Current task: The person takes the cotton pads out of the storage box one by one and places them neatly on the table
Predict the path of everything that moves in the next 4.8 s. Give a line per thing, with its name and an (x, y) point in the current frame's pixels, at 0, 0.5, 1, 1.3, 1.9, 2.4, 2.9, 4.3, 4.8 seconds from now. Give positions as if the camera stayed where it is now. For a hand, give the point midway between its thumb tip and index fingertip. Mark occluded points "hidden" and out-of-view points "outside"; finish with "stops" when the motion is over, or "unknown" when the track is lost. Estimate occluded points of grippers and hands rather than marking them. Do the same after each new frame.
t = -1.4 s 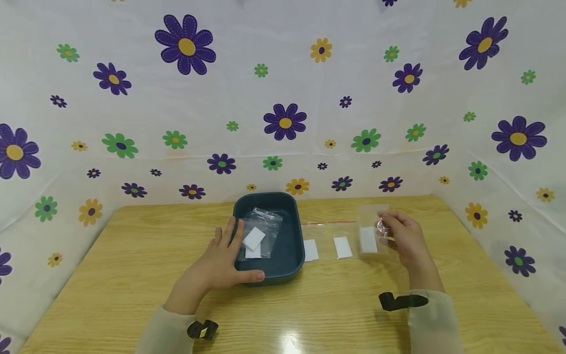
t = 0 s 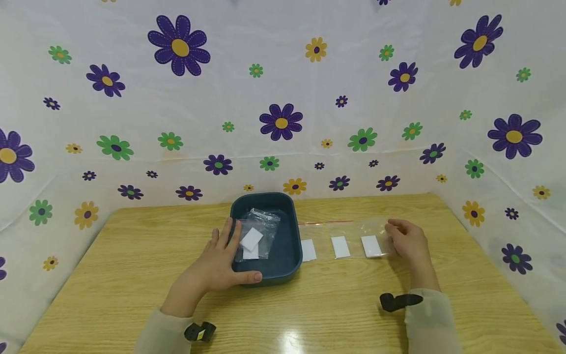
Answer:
right hand: (372, 219) (371, 218) (354, 210) (332, 209) (288, 210) (269, 214) (263, 214) stops

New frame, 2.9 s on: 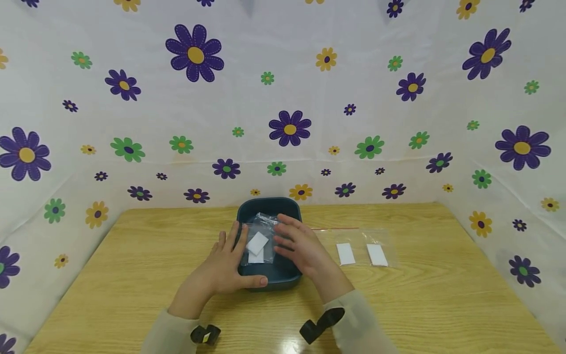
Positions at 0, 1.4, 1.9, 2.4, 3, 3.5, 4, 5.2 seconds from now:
clear zip bag with white cotton pad: (262, 237) (259, 236) (256, 241) (253, 244) (253, 245) (253, 245) (251, 245) (254, 252)
right hand: (269, 218) (267, 218) (266, 218) (258, 224) (257, 224) (258, 226) (253, 226) (252, 238)

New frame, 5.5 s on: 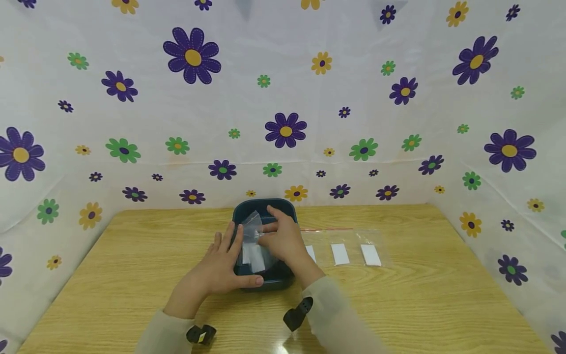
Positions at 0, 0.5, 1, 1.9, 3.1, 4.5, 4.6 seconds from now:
clear zip bag with white cotton pad: (256, 245) (279, 252) (282, 242) (324, 235) (388, 233) (402, 249) (402, 250)
right hand: (255, 222) (266, 226) (285, 217) (324, 210) (381, 211) (397, 228) (400, 228)

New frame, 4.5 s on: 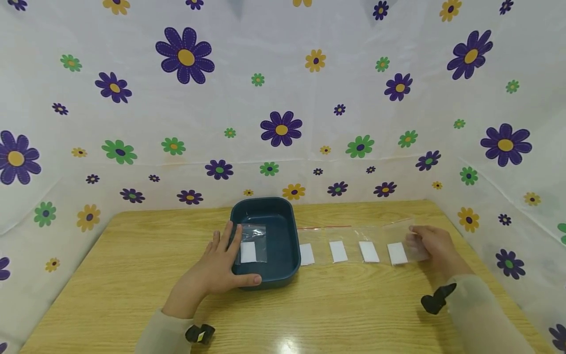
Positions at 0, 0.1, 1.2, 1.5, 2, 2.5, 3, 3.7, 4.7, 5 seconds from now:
right hand: (394, 225) (397, 224) (364, 207) (341, 207) (300, 211) (278, 209) (260, 211) (248, 220) (251, 225) (246, 225)

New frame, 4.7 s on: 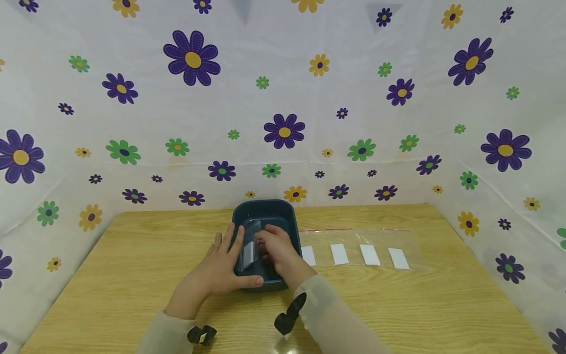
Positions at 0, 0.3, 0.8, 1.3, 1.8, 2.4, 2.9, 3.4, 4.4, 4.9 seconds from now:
clear zip bag with white cotton pad: (250, 246) (249, 244) (279, 237) (290, 237) (313, 233) (336, 233) (362, 232) (388, 229) (420, 239) (428, 245)
right hand: (253, 227) (248, 226) (274, 218) (292, 217) (313, 219) (335, 217) (359, 216) (382, 216) (413, 227) (421, 229)

